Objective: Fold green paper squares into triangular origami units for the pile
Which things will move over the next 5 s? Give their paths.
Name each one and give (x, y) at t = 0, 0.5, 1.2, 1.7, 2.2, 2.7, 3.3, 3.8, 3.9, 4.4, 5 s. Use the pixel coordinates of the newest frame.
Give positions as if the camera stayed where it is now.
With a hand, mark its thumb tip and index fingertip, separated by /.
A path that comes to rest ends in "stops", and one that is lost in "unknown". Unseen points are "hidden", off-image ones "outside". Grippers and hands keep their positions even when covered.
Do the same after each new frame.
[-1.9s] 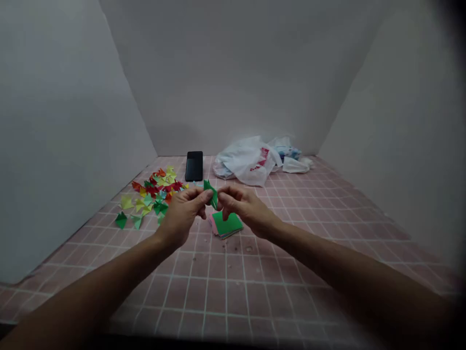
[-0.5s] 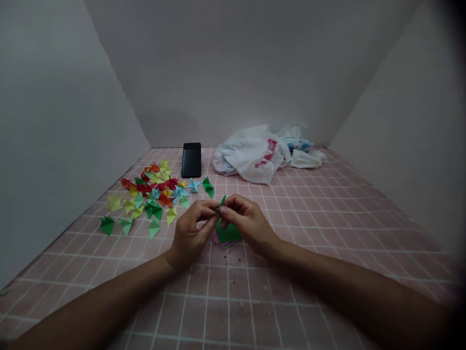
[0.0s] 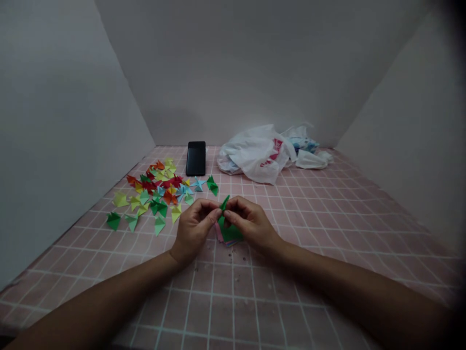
left hand: (221, 210)/(218, 209) (224, 212)/(219, 208) (223, 216)/(221, 214) (223, 212)/(216, 206) (224, 213)/(221, 214) (225, 211)/(221, 212) (224, 211)/(219, 213) (225, 215)/(222, 214) (224, 212)/(221, 215) (223, 215)/(223, 216) (225, 215)/(226, 220)
right hand: (223, 213)/(225, 214) (226, 211)/(227, 212) (229, 216)/(228, 214) (229, 209)/(227, 207) (227, 213)/(228, 215) (224, 211)/(230, 215) (224, 216)/(228, 220) (227, 213)/(229, 218) (227, 214)/(230, 220) (229, 217)/(229, 224) (230, 217)/(230, 226)

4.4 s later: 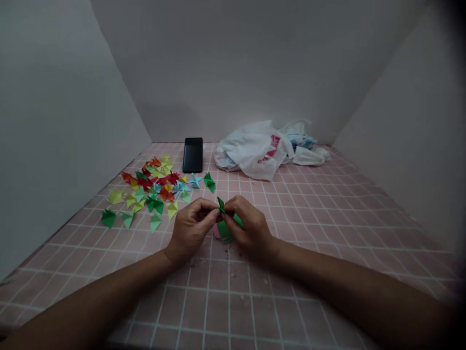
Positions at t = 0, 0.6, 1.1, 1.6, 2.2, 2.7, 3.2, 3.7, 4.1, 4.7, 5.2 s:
green folded origami paper: (221, 205) (221, 207) (219, 207) (220, 209) (220, 209) (220, 209) (220, 211) (216, 215) (222, 207) stops
left hand: (219, 212)/(218, 212) (221, 212)/(222, 217) (223, 207)/(217, 214) (221, 205)/(217, 214) (221, 207)/(218, 211) (220, 208)/(211, 205) (220, 208)/(215, 207) (219, 211)/(217, 209) (225, 212)/(214, 206) (222, 211)/(219, 218) (219, 211)/(216, 210)
right hand: (225, 214)/(224, 221) (226, 214)/(225, 223) (220, 206)/(223, 211) (220, 205)/(223, 211) (221, 206)/(226, 214) (221, 206)/(221, 211) (219, 208)/(221, 213) (220, 215)/(221, 218) (227, 208)/(228, 211) (226, 214)/(223, 220) (226, 213)/(225, 217)

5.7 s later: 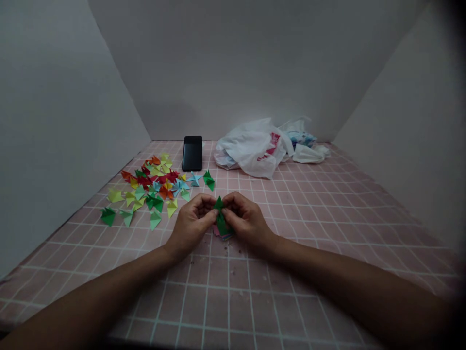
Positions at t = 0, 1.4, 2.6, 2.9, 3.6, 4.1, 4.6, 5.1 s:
green folded origami paper: (219, 206) (219, 205) (222, 207) (221, 209) (221, 215) (224, 212) (225, 213) (225, 217)
right hand: (223, 212)/(222, 210) (222, 209)/(222, 210) (221, 209)/(226, 211) (223, 201)/(224, 203) (220, 204)/(227, 211) (222, 207)/(228, 210) (221, 207)/(227, 210) (217, 208)/(226, 211)

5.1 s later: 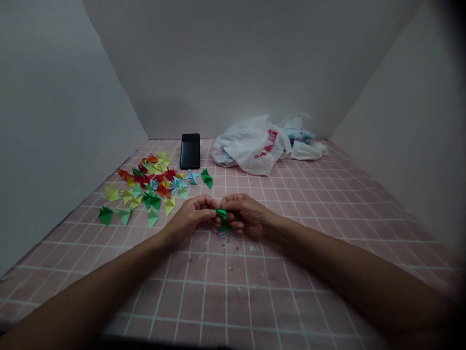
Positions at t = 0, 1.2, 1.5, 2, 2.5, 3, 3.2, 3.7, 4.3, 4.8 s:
green folded origami paper: (222, 214) (216, 206) (217, 205) (216, 206) (215, 203) (217, 205) (216, 205) (216, 211) (212, 213) (218, 199)
left hand: (219, 213)/(216, 208) (218, 207)/(217, 203) (217, 203)/(214, 202) (218, 203)/(215, 207) (219, 203)/(212, 205) (219, 204)/(215, 206) (220, 206)/(217, 208) (218, 204)/(212, 210) (216, 201)/(210, 213) (221, 207)/(212, 206)
right hand: (214, 205)/(223, 209) (219, 203)/(217, 208) (221, 202)/(222, 209) (220, 204)/(224, 211) (214, 208)/(220, 211) (219, 204)/(222, 208) (218, 205)/(223, 210) (214, 202)/(220, 213) (210, 215)/(218, 228) (217, 203)/(219, 211)

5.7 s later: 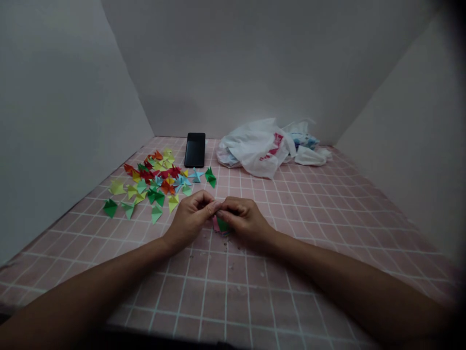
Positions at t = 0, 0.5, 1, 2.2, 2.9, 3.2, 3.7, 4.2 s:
left hand: (223, 204)/(214, 210) (221, 199)/(214, 211) (222, 201)/(215, 216) (222, 198)/(213, 212) (220, 201)/(211, 217) (223, 201)/(216, 215) (228, 210)/(223, 217) (224, 203)/(217, 212)
right hand: (217, 213)/(218, 224) (218, 206)/(220, 219) (217, 210)/(223, 225) (220, 207)/(220, 218) (216, 215)/(224, 227) (220, 206)/(226, 218) (224, 199)/(232, 213) (221, 205)/(225, 214)

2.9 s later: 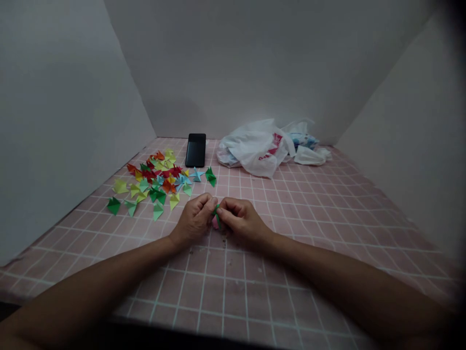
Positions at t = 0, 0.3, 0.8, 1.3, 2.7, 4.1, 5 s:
green folded origami paper: (217, 211) (220, 205) (224, 210) (220, 210) (217, 197) (220, 203) (220, 208)
left hand: (219, 198)/(210, 214) (221, 198)/(215, 212) (226, 207)/(222, 214) (222, 200)/(216, 209) (219, 195)/(214, 206) (220, 196)/(214, 208) (222, 201)/(218, 208)
right hand: (215, 211)/(223, 223) (219, 203)/(224, 215) (223, 196)/(230, 210) (220, 202)/(224, 211) (231, 182)/(236, 199) (221, 197)/(222, 202) (219, 201)/(223, 206)

